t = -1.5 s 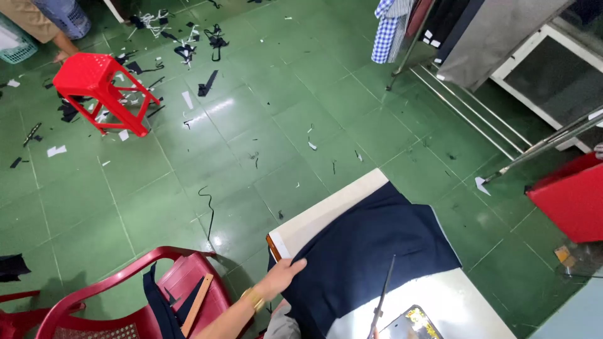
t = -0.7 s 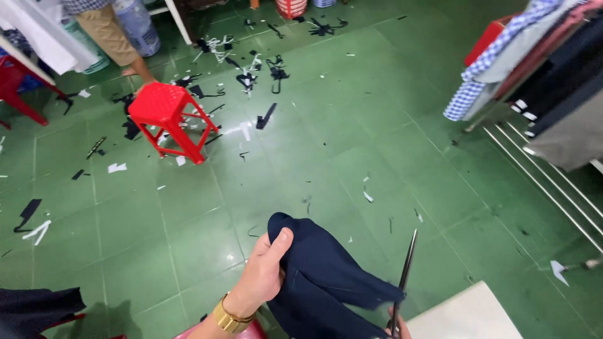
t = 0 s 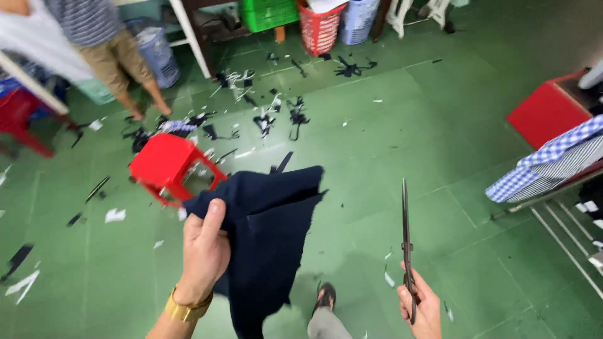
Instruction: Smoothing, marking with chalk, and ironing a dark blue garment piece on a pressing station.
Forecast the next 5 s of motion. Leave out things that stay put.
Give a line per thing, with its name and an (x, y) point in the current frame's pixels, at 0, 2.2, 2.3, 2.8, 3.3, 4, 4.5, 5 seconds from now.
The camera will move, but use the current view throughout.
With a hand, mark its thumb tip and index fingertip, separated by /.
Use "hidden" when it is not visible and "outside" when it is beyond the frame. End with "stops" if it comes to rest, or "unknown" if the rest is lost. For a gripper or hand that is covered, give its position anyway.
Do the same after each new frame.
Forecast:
dark blue garment piece: (264, 235) outside outside outside outside outside outside outside
large tailor's scissors: (407, 252) outside outside outside outside stops
left hand: (216, 205)/(237, 196) outside outside outside outside outside outside outside
right hand: (401, 291)/(404, 266) outside outside outside outside outside outside outside

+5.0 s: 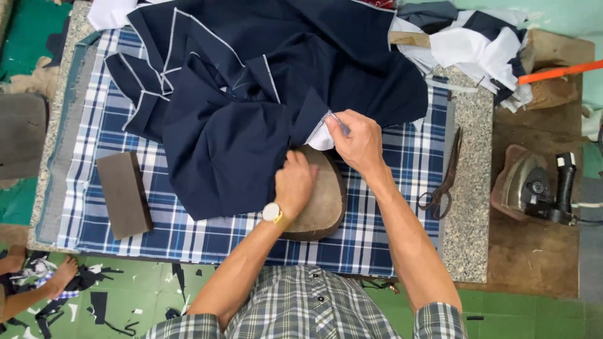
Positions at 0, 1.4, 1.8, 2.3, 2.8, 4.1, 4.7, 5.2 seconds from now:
dark blue garment piece: (269, 94) (272, 96) (269, 96) (272, 94) (273, 97) (274, 111) (275, 109) (283, 134)
left hand: (315, 169)/(300, 157) (273, 200)/(275, 195) (343, 155)/(339, 151) (212, 193)/(216, 197) (269, 210)/(273, 214) (242, 212)/(253, 221) (251, 198)/(260, 200) (190, 166)/(203, 159)
right hand: (328, 118)/(331, 127) (360, 121)/(356, 126) (357, 137)/(353, 143) (365, 145)/(361, 152) (343, 151)/(341, 155) (386, 168)/(374, 184) (373, 157)/(374, 172) (426, 156)/(422, 150)

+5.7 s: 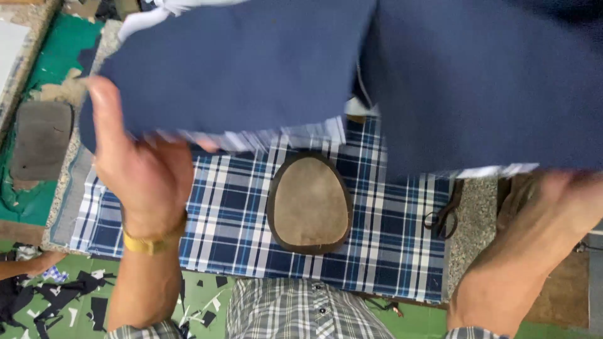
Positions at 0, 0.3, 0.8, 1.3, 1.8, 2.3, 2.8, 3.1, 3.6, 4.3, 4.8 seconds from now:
dark blue garment piece: (349, 75) (304, 133) (299, 140) (299, 144) (295, 143) (295, 137) (296, 138) (293, 140) stops
left hand: (103, 95)/(152, 59) (235, 191)/(254, 189) (218, 211)/(239, 213) (273, 233)/(272, 237) (268, 270)/(261, 262) (306, 226)/(304, 207) (296, 221)/(297, 212) (297, 185)/(301, 171) (308, 176)/(315, 162) (309, 176)/(314, 162) (323, 193)/(315, 165)

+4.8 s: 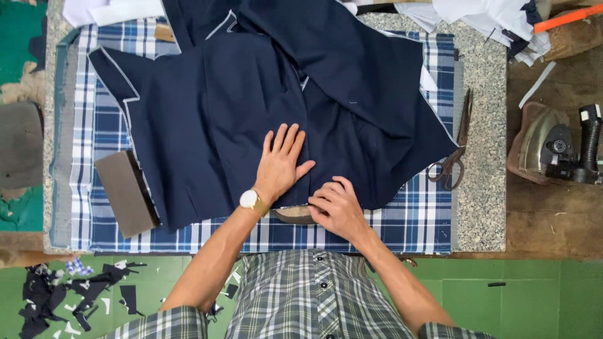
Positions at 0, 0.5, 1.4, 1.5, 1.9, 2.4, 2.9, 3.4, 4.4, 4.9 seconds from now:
dark blue garment piece: (278, 113) (279, 116) (301, 96) (288, 103) (291, 117) stops
long white fabric strip: (428, 80) (428, 80) (428, 80) (428, 80) (428, 80) (428, 80) (428, 80) (428, 80) (440, 22) outside
left hand: (316, 164)/(305, 134) (293, 216)/(283, 189) (178, 205)/(173, 165) (205, 213)/(208, 177) (244, 225)/(247, 195) (283, 182)/(272, 159) (322, 160)/(316, 131) (326, 169)/(308, 143) (323, 166)/(310, 143) (323, 165)/(310, 142)
right hand: (312, 201)/(311, 197) (416, 183)/(414, 183) (478, 99)/(481, 80) (444, 113)/(445, 113) (431, 164)/(435, 173) (357, 202)/(353, 195) (309, 206)/(303, 199) (453, 106)/(447, 103) unknown

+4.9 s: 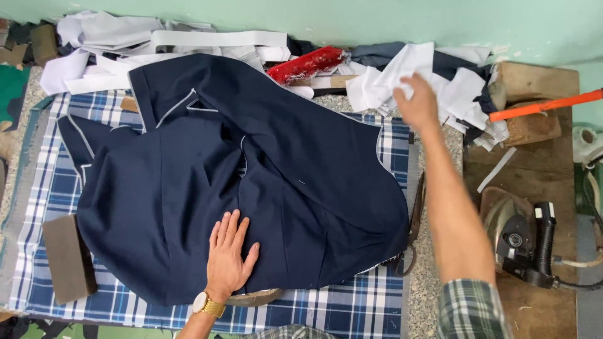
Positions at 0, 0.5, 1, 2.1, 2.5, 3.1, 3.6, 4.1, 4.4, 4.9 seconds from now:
large tailor's scissors: (416, 224) (416, 224) (416, 224) (416, 224) (416, 224) (416, 224) (416, 224) (422, 193) (420, 201) (420, 201)
left hand: (257, 243)/(248, 217) (264, 242)/(249, 213) (250, 241)/(243, 209) (250, 228)/(244, 201) (259, 246)/(248, 216) stops
right hand: (397, 87)/(402, 76) (318, 208)/(321, 183) (284, 205)/(286, 185) (271, 280)/(269, 265) (448, 280)/(455, 269) (501, 251)/(527, 243) (407, 191)/(413, 175) (406, 201)/(403, 188) (450, 256)/(447, 242) (265, 258)/(256, 254)

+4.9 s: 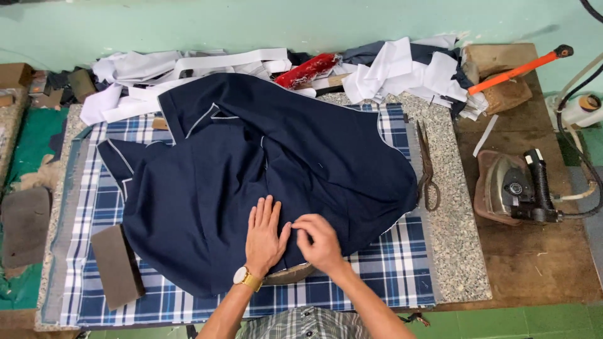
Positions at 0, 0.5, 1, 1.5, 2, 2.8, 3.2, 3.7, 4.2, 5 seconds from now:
long white fabric strip: (379, 70) (379, 70) (379, 70) (379, 70) (379, 70) (381, 71) (386, 44) (364, 83) (346, 111) (282, 205)
left hand: (290, 223)/(278, 202) (284, 223)/(272, 201) (269, 191)/(266, 182) (309, 182)/(308, 175) (280, 221)/(277, 210) (278, 225)/(277, 214) (279, 223)/(277, 212) (321, 203)/(293, 172) (258, 201)/(261, 186) (280, 300)/(275, 287)
right hand: (303, 228)/(294, 225) (287, 255)/(282, 236) (333, 224)/(328, 216) (358, 220)/(354, 210) (390, 118)/(386, 110) (381, 79)/(383, 73) (428, 31)/(424, 23) (434, 83)/(415, 43) (449, 99)/(439, 47) (311, 138)/(311, 134)

